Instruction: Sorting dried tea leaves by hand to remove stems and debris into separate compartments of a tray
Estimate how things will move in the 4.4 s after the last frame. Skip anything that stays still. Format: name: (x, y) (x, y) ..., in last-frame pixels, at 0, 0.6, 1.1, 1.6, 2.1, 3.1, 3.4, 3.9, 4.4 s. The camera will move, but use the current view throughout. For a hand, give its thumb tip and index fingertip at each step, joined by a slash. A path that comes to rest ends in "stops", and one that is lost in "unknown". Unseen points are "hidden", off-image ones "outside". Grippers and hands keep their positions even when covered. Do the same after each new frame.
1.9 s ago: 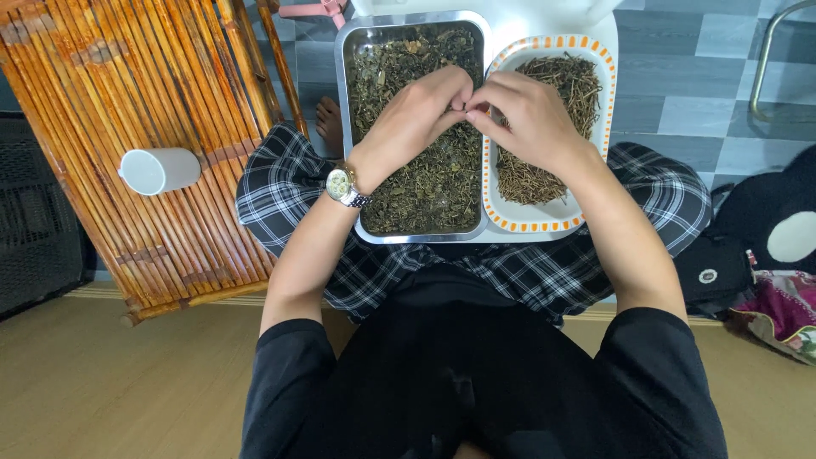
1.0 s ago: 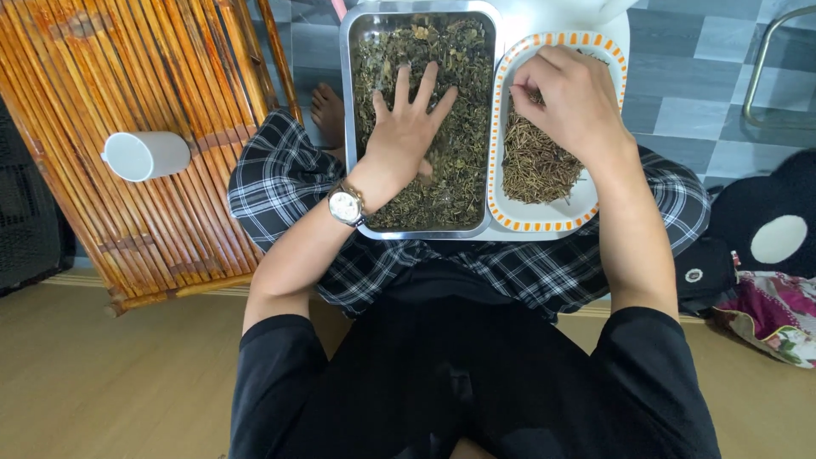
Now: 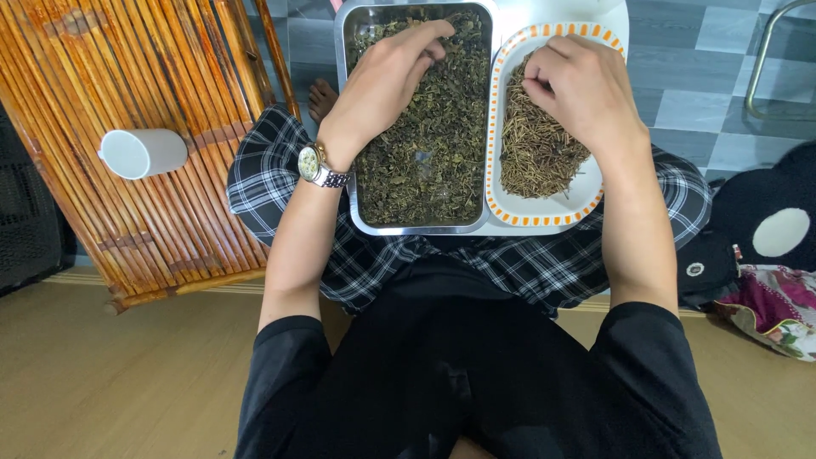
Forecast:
left hand: (424, 62)/(451, 31) (410, 73)/(413, 85) (425, 68)/(422, 78) (466, 99)/(452, 100) (460, 94)/(447, 99) (431, 109)/(438, 80) (397, 88)/(440, 79) (417, 77)/(427, 56) (400, 86)/(421, 59)
right hand: (536, 72)/(542, 83) (524, 71)/(534, 80) (509, 79)/(518, 84) (469, 91)/(475, 90) (486, 88)/(483, 94) (525, 79)/(537, 88) stops

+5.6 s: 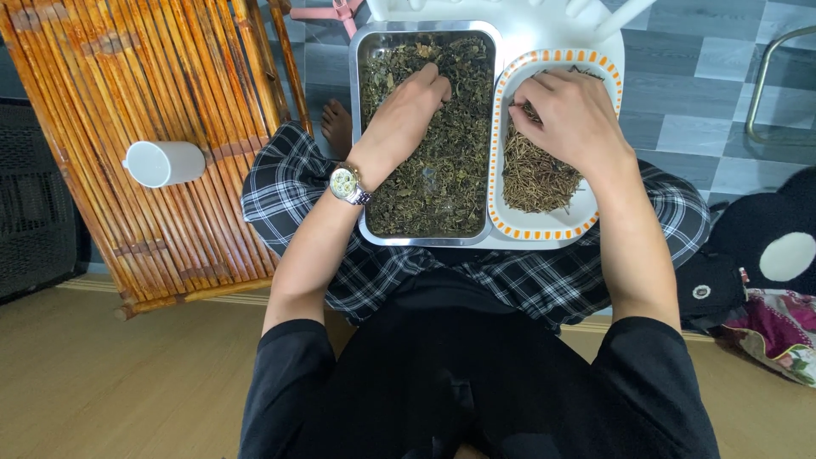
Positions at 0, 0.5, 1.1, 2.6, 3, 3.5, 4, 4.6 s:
dried tea sprig: hidden hidden hidden hidden (461, 108) (476, 121) stops
left hand: (407, 108)/(440, 101) (433, 100)/(438, 110) (435, 102)/(427, 104) (418, 99)/(427, 110) (455, 104)/(443, 120) (477, 120)/(472, 124) (477, 124)/(473, 125) (476, 115)/(477, 122)
right hand: (518, 103)/(525, 106) (517, 104)/(524, 107) (517, 103)/(526, 109) (516, 105)/(525, 111) (491, 121)/(502, 115) (474, 123)/(489, 123) (474, 124)/(484, 123) (483, 120)/(487, 126)

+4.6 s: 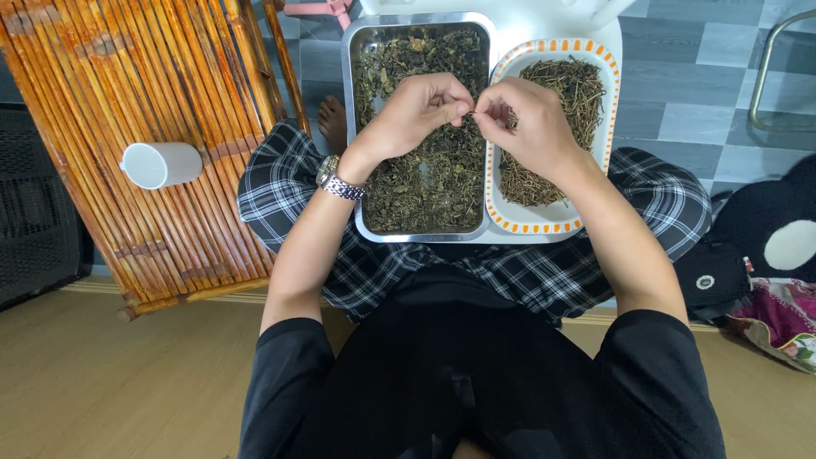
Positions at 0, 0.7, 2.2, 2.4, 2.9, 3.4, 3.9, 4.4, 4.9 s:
left hand: (470, 108)/(471, 115) (472, 117)/(471, 120) (513, 164)/(527, 167) (502, 130)/(493, 129) (416, 95)/(418, 106) (417, 94)/(422, 99) (398, 101)/(425, 84) (406, 84)/(423, 85) (409, 102)/(429, 75)
right hand: (478, 113)/(482, 119) (479, 111)/(479, 110) (528, 116)/(544, 116) (524, 113)/(535, 108) (522, 98)/(522, 106) (517, 100)/(521, 103) (515, 101)/(519, 103) stops

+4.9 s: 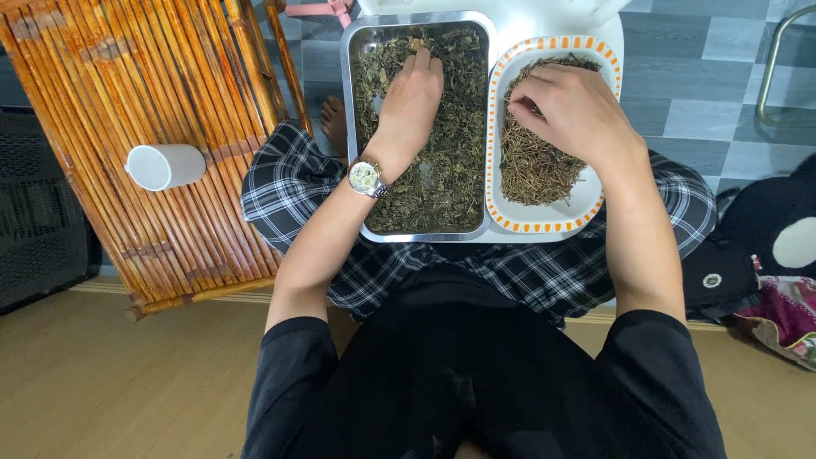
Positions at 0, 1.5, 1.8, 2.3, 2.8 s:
left hand: (411, 102)/(430, 75) (466, 120)/(452, 122) (462, 116)/(455, 115) (473, 125)/(465, 122) (477, 126)/(459, 123)
right hand: (513, 104)/(516, 105) (465, 116)/(472, 114) (474, 108)/(479, 110) (471, 111)/(479, 106) (472, 116)/(482, 113)

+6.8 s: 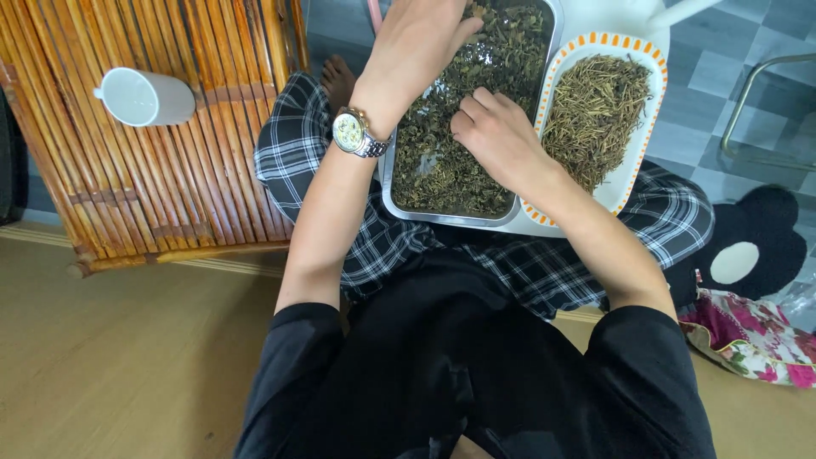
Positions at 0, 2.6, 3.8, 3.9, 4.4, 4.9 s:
right hand: (465, 127)/(469, 132) (467, 124)/(467, 99) (470, 114)/(473, 117) (470, 115)/(471, 119) (465, 126)/(478, 121) (471, 128)/(483, 129)

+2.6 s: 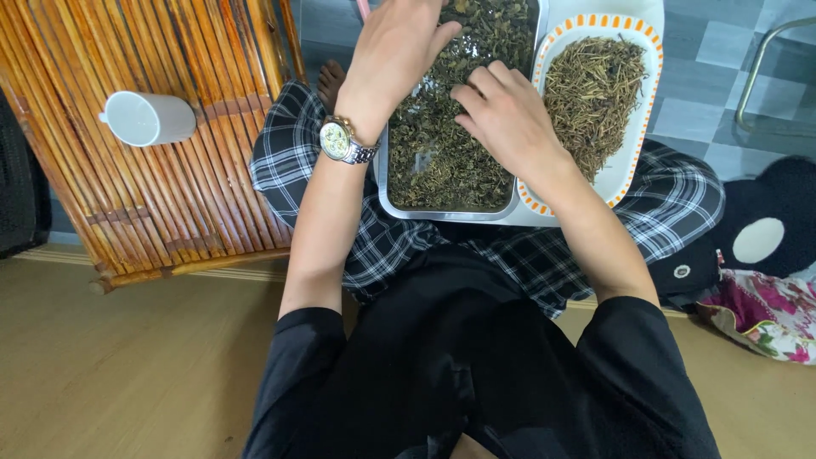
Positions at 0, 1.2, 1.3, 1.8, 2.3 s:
right hand: (459, 118)/(457, 94) (460, 109)/(463, 112) (460, 110)/(461, 113) (457, 121)/(469, 115) (462, 123)/(474, 123)

